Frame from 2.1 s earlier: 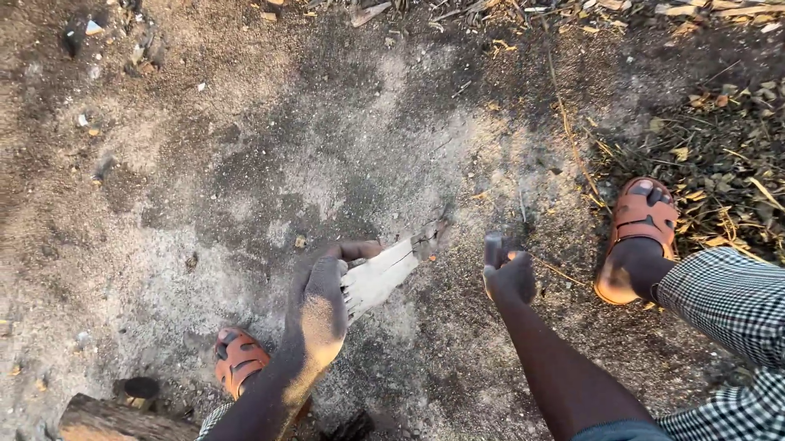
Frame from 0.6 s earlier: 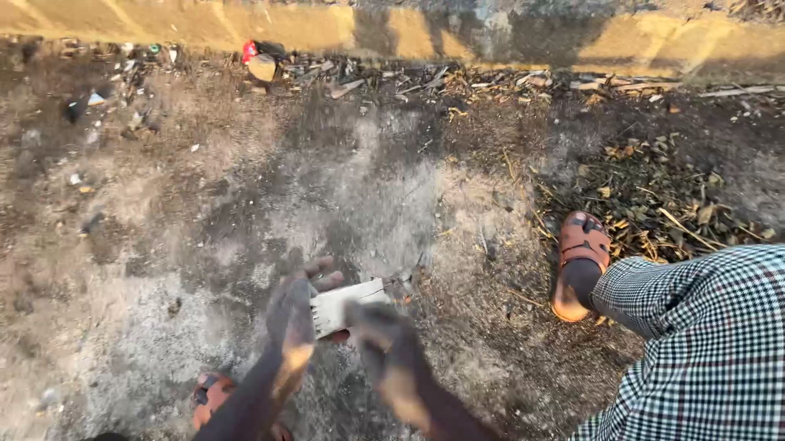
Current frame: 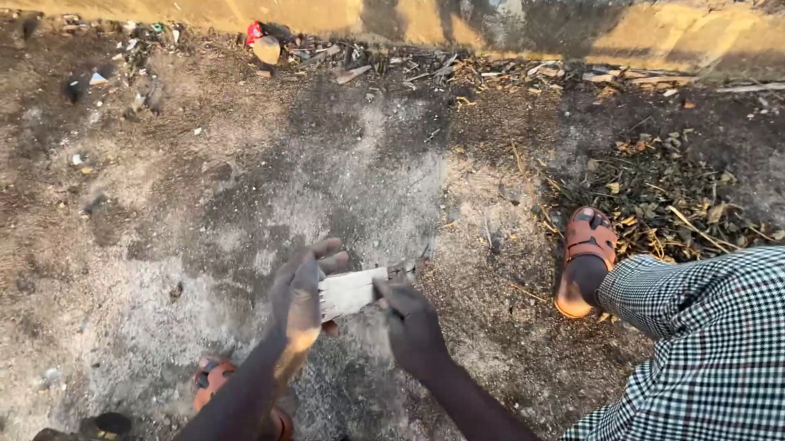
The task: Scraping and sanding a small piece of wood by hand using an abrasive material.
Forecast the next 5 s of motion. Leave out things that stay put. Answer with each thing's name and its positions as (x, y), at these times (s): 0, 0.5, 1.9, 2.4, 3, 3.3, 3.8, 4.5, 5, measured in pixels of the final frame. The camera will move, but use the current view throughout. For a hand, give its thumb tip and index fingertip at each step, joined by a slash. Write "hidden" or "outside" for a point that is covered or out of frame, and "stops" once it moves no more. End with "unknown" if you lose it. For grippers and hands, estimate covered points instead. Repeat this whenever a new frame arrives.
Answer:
small green-handled scraping blade: (381, 290) hidden (379, 291) (374, 291) (369, 291) (365, 291) stops
left hand: (310, 252)/(332, 244) (321, 259)/(338, 244) (312, 263)/(338, 244) (323, 265)/(337, 239) (321, 258)/(353, 256) (309, 257)/(345, 264) (308, 257)/(349, 268) (299, 248)/(322, 232) (303, 250)/(307, 230)
right hand: (388, 310)/(370, 283) (362, 334)/(338, 304) (389, 299)/(371, 278) (348, 319)/(336, 295) (370, 314)/(369, 322) (378, 310)/(364, 281) (351, 324)/(335, 297) (368, 307)/(350, 286) (358, 315)/(340, 288)

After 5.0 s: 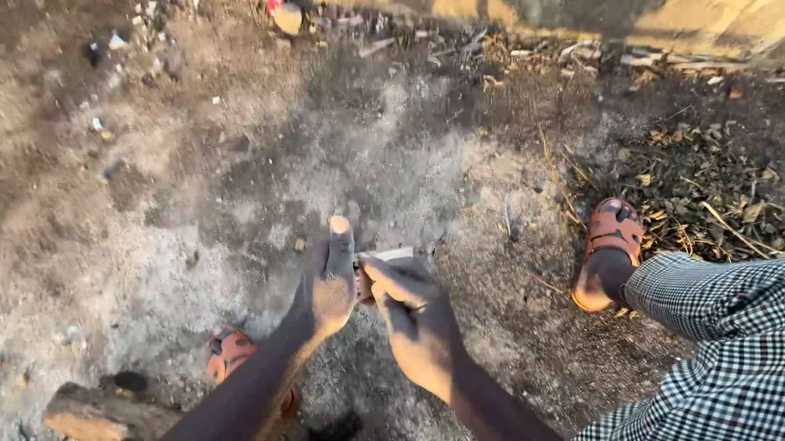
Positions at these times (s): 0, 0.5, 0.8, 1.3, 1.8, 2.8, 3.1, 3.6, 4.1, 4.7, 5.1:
pale piece of wood: (385, 258) (376, 280) (378, 281) (383, 264) (378, 264) (373, 266) (382, 268) (373, 266) (374, 264) (385, 269) (387, 266)
left hand: (334, 225)/(336, 207) (343, 237)/(348, 214) (331, 238)/(349, 212) (328, 217)/(373, 245) (306, 215)/(369, 244) (302, 219)/(356, 245) (318, 220)/(377, 249) (299, 218)/(360, 247) (298, 216)/(358, 244) (338, 221)/(383, 246) (336, 224)/(379, 240)
right hand: (385, 294)/(370, 266) (404, 286)/(388, 258) (404, 289)/(390, 268) (387, 318)/(372, 287) (385, 300)/(370, 273) (405, 310)/(391, 286) (424, 298)/(406, 277) (413, 291)/(400, 270) (408, 296)/(395, 274) (411, 294)/(400, 290) (380, 332)/(368, 289)

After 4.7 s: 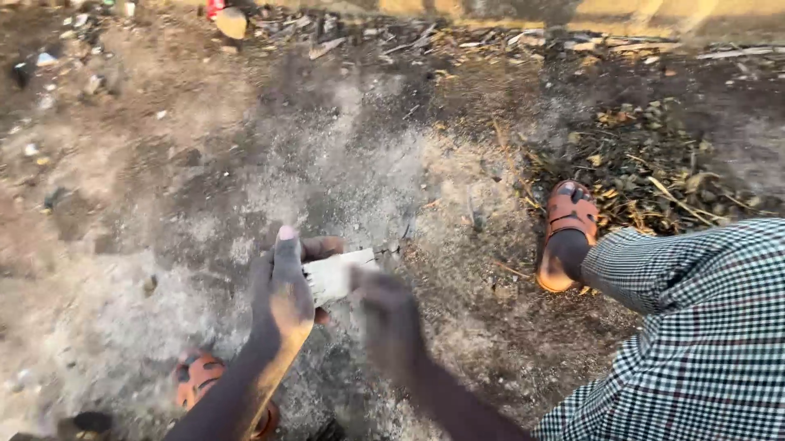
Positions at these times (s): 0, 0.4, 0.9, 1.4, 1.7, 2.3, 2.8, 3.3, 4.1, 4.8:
small green-handled scraping blade: hidden hidden (369, 273) hidden hidden hidden (350, 280) (351, 280) (353, 280) (357, 276)
left hand: (281, 230)/(335, 250) (280, 234)/(331, 245) (298, 237)/(333, 249) (287, 228)/(335, 251) (284, 234)/(335, 246) (290, 239)/(336, 249) (300, 240)/(340, 244) (286, 236)/(335, 245) (296, 245)/(339, 251) (290, 237)/(338, 243)
right hand: (371, 295)/(360, 293) (342, 339)/(324, 296) (378, 289)/(357, 273) (341, 331)/(326, 303) (336, 318)/(330, 319) (340, 309)/(335, 306) (359, 305)/(353, 285) (356, 302)/(345, 302) (349, 310)/(346, 292) (370, 293)/(353, 268)

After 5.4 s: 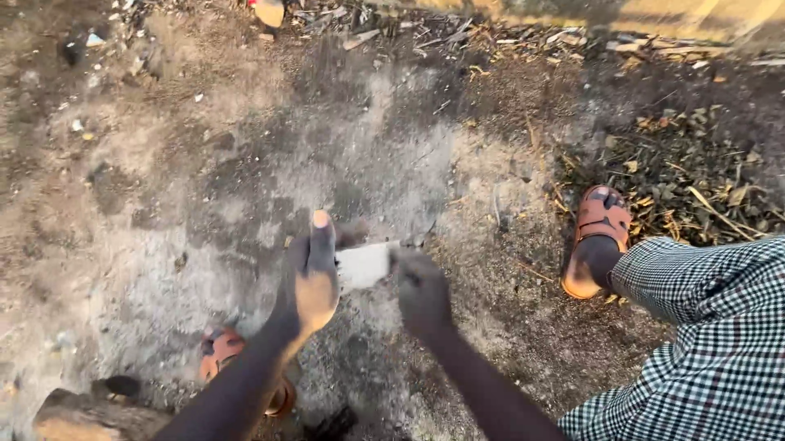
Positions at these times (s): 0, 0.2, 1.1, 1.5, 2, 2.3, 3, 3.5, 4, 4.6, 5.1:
pale piece of wood: (365, 265) (366, 258) (360, 265) (364, 257) (362, 253) (366, 254) (364, 256) (363, 262) (366, 255) (369, 255) (378, 248)
left hand: (322, 220)/(359, 231) (309, 214)/(354, 229) (294, 214)/(354, 245) (289, 214)/(352, 239) (284, 208)/(349, 237) (284, 210)/(351, 241) (315, 226)/(343, 227) (320, 216)/(359, 231) (318, 211)/(356, 219) (323, 213)/(358, 219) (329, 207)/(364, 217)
right hand: (397, 276)/(388, 281) (367, 298)/(351, 279) (386, 287)/(375, 261) (375, 292)/(367, 288) (368, 301)/(355, 276) (369, 302)/(354, 279) (356, 299)/(344, 277) (393, 279)/(381, 255) (367, 284)/(357, 253) (379, 290)/(358, 256) (378, 293)/(365, 257)

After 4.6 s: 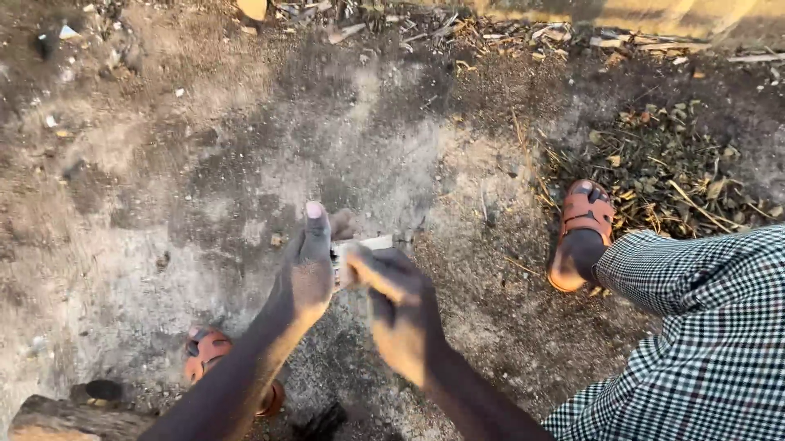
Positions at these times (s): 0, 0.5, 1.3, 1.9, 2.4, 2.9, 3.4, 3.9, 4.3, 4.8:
left hand: (308, 210)/(344, 216) (314, 204)/(351, 214) (310, 206)/(348, 211) (302, 205)/(351, 208) (302, 208)/(346, 214) (278, 207)/(343, 211) (282, 202)/(347, 212) (289, 210)/(350, 214) (294, 206)/(351, 215) (308, 215)/(340, 219)
right hand: (366, 288)/(345, 254) (365, 291)/(351, 255) (377, 281)/(356, 247) (363, 286)/(346, 258) (373, 305)/(352, 270) (365, 292)/(352, 265) (353, 300)/(340, 270) (367, 295)/(342, 264) (354, 298)/(337, 267) (368, 286)/(360, 271)

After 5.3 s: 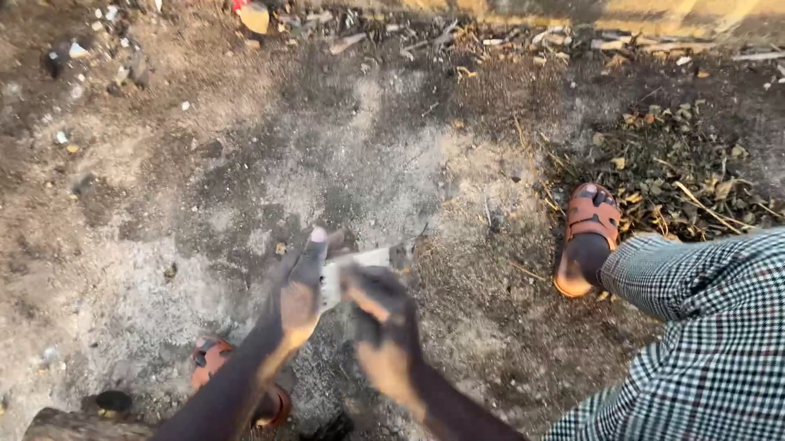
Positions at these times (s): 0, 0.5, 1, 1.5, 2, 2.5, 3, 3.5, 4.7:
small green-handled scraping blade: hidden hidden (384, 265) (378, 267) (370, 269) (390, 273) (405, 276) (417, 278) (447, 243)
left hand: (317, 240)/(347, 241) (327, 237)/(343, 224) (306, 236)/(335, 226) (306, 225)/(330, 230) (302, 234)/(328, 229) (298, 230)/(339, 230) (301, 229)/(326, 231) (317, 237)/(336, 237) (304, 233)/(331, 237)
right hand: (356, 293)/(343, 272) (370, 289)/(360, 274) (390, 283)/(376, 261) (358, 310)/(345, 295) (371, 278)/(359, 260) (347, 293)/(333, 269) (356, 290)/(342, 285) (423, 271)/(418, 270) (441, 261)/(448, 242)

